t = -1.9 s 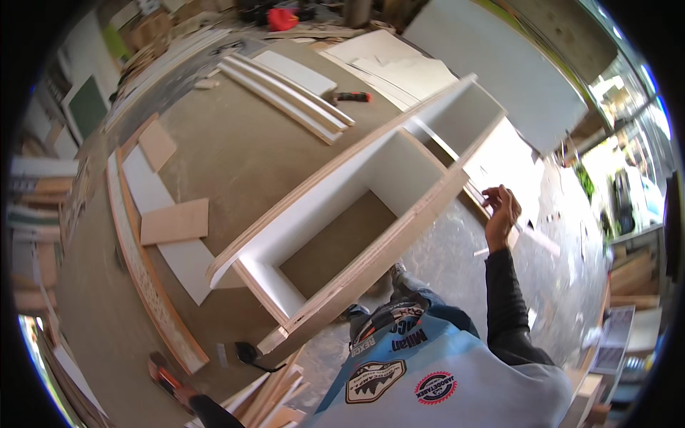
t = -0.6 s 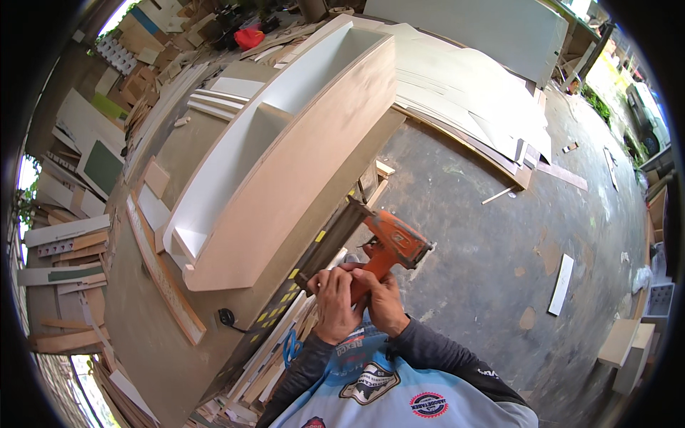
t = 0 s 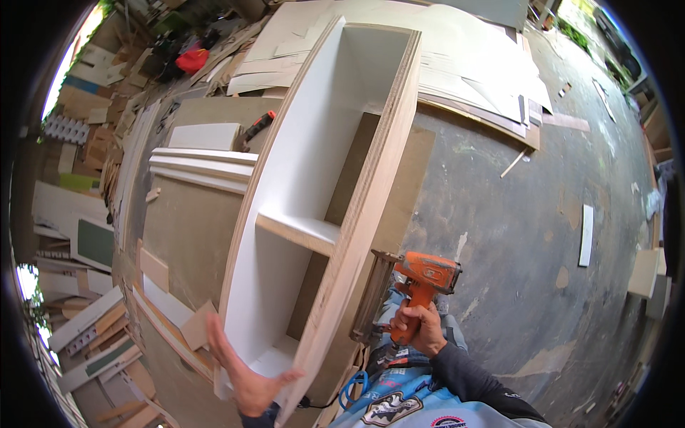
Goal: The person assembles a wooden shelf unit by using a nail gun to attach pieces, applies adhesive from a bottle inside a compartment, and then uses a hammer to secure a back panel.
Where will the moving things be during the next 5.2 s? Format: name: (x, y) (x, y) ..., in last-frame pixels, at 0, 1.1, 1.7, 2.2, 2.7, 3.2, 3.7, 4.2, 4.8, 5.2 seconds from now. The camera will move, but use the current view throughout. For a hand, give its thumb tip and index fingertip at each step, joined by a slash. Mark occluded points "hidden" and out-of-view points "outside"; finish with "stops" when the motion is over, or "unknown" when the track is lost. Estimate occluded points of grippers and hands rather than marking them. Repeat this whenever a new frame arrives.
orange pneumatic nail gun: (412, 284) (418, 288) (418, 289) (418, 288) (439, 280) (446, 235) (495, 147) outside (234, 102) (269, 180)
blue coiled air hose: (353, 387) (341, 373) (343, 372) (345, 374) (360, 377) (418, 349) (489, 285) (544, 299) (523, 259) (465, 307)
left hand: (307, 374)/(213, 323) (236, 343)/(205, 333) (245, 347)/(200, 332) (253, 351)/(195, 332) (306, 383)/(211, 328) (331, 330)/(261, 303) (307, 238)/(305, 255) (353, 241)/(350, 255) (409, 261)/(407, 271) (417, 254)/(410, 267)
right hand: (408, 310)/(398, 290) (407, 317)/(397, 297) (408, 317)/(397, 298) (407, 314)/(396, 296) (432, 302)/(421, 284) (449, 251)/(436, 239) (501, 152)/(501, 164) unknown

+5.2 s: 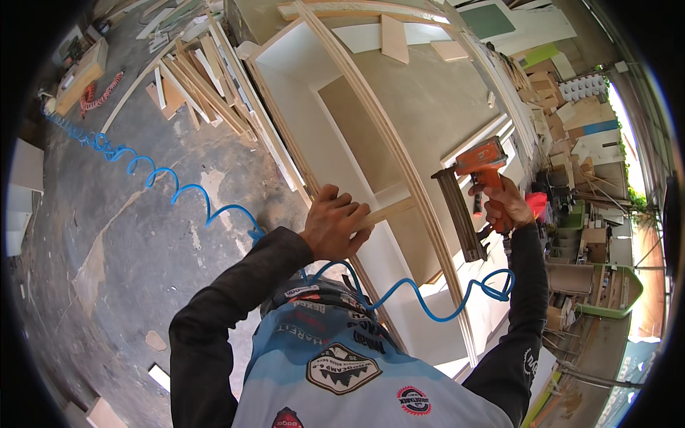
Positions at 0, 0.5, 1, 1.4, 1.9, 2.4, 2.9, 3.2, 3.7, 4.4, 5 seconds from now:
orange pneumatic nail gun: (477, 184) (467, 181) (468, 183) (469, 185) (468, 184) (466, 183) (473, 187) (548, 203) (562, 340) (426, 179) (245, 45)
blue coiled air hose: (257, 233) (254, 231) (256, 241) (257, 235) (257, 240) (257, 244) (258, 237) (268, 220) (304, 269) (191, 51) (151, 41)
left hand: (366, 226)/(364, 215) (366, 231)/(365, 218) (364, 235)/(365, 219) (364, 233)/(365, 218) (364, 234)/(365, 219) (364, 235)/(365, 218) (366, 231)/(366, 217) (388, 216)/(388, 205) (429, 188)/(415, 184) (342, 92)/(344, 89) (235, 108)/(233, 75)
right hand: (488, 188)/(479, 177) (480, 190)/(471, 178) (480, 193)/(471, 180) (482, 194)/(472, 181) (480, 193)/(470, 183) (478, 193)/(470, 182) (483, 198)/(476, 182) (550, 218)/(549, 200) (557, 364)/(562, 345) (399, 211)/(387, 196) (231, 51)/(231, 52)

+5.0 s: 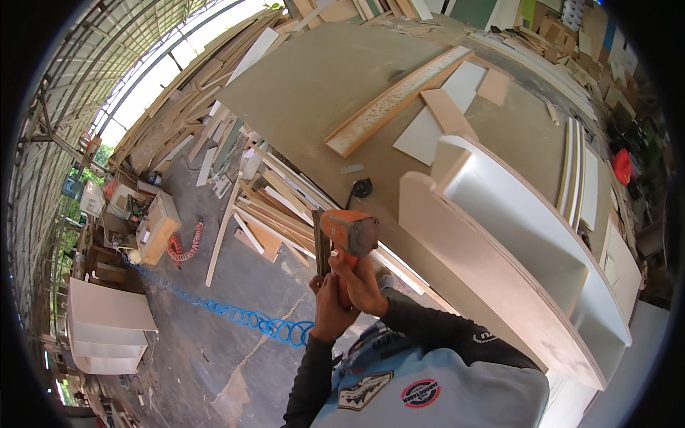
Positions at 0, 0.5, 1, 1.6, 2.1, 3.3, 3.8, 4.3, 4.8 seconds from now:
orange pneumatic nail gun: (342, 244) (302, 166) (312, 136) (316, 128) (308, 128) stops
wooden shelf unit with white interior: (514, 251) (514, 251) (514, 251) (514, 251) (514, 251) (521, 289) (514, 276) (517, 261) (511, 263)
blue coiled air hose: (262, 323) (234, 243) hidden hidden (245, 194) stops
left hand: (362, 297)/(345, 269) (305, 204)/(299, 193) (305, 157)/(303, 150) (308, 141)/(305, 134) (415, 164)/(421, 158) (415, 184)/(412, 178) (433, 187)/(433, 177) (442, 199)/(443, 185) (435, 211)/(437, 190)
right hand: (334, 259)/(332, 252) (350, 217)/(350, 217) (397, 252)/(396, 250) (450, 302)/(451, 300) (608, 350)/(613, 348) (604, 351)/(622, 342) (591, 288)/(588, 277) (456, 208)/(451, 214) (451, 210)/(444, 215)

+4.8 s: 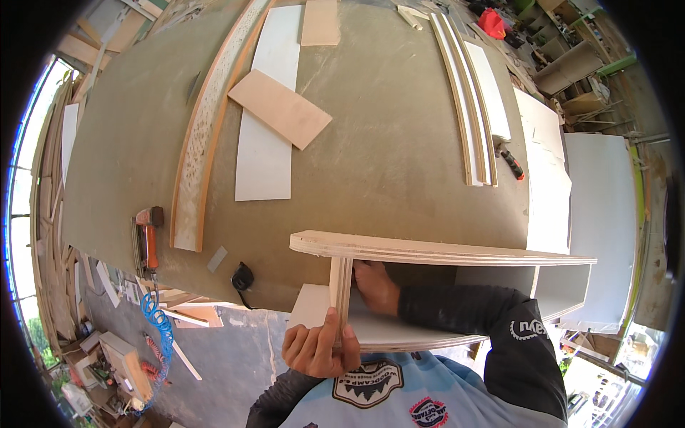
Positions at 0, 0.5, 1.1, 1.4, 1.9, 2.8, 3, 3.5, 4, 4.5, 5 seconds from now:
left hand: (341, 331)/(328, 308) (335, 335)/(326, 312) (333, 336)/(323, 314) (328, 334)/(317, 312) (327, 333)/(316, 312) (327, 337)/(316, 315) (325, 334)/(312, 313) (325, 333)/(310, 312) (328, 336)/(314, 314) (326, 335)/(313, 315) (333, 336)/(320, 314)

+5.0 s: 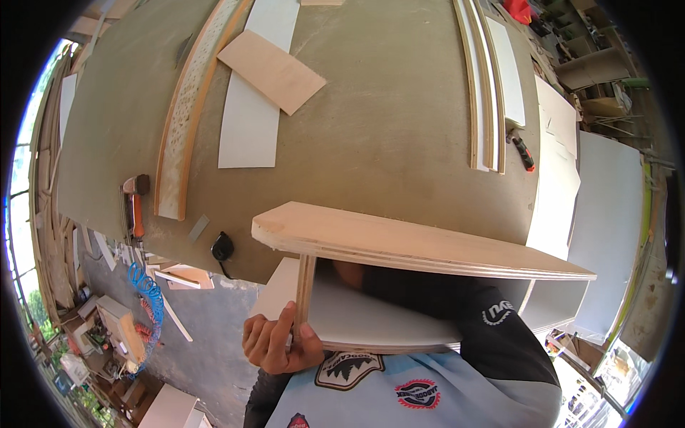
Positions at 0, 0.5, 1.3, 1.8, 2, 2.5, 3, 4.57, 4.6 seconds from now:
orange pneumatic nail gun: (134, 204) (134, 204) (134, 204) (144, 190) (138, 204) (234, 363) (422, 392) (145, 330) (147, 332)
wooden shelf unit with white interior: (423, 281) (427, 281) (437, 261) stops
blue coiled air hose: (148, 293) (148, 293) (148, 293) (138, 286) (134, 282) (183, 406) (229, 415) (144, 382) (147, 381)
left hand: (298, 325)/(285, 302) (300, 318)/(288, 296) (169, 218)/(166, 212) (150, 212)/(140, 213) (144, 223)/(135, 225) (247, 373)/(225, 370) (327, 395)/(344, 386) (215, 287)/(219, 269) (215, 287)/(218, 267)

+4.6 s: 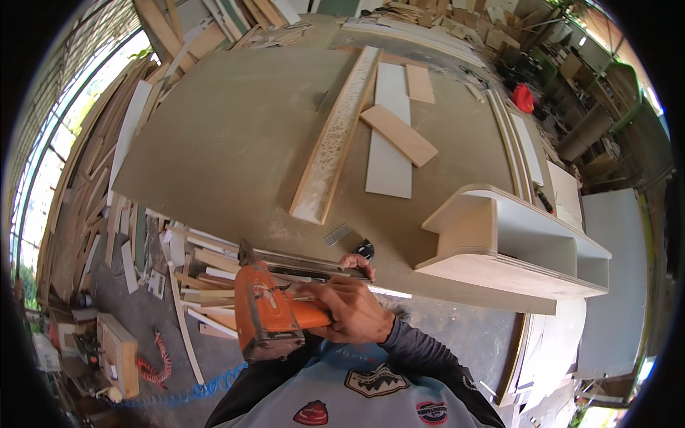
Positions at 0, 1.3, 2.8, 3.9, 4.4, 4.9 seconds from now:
orange pneumatic nail gun: (278, 303) (418, 221) (576, 248) (601, 229) (600, 219) (574, 230)
blue coiled air hose: (203, 389) (240, 363) (493, 412) (590, 306) (557, 296) (505, 325)
left hand: (347, 287)/(350, 272) (340, 296)/(347, 288) (520, 275)/(480, 217) (585, 206)/(575, 178) (572, 231)/(568, 178) (563, 263)/(561, 210)
right hand: (316, 321)/(309, 287) (405, 256)/(401, 231) (544, 238)/(539, 218) (543, 248)/(547, 231) (542, 244)/(542, 231) (535, 268)/(533, 250)

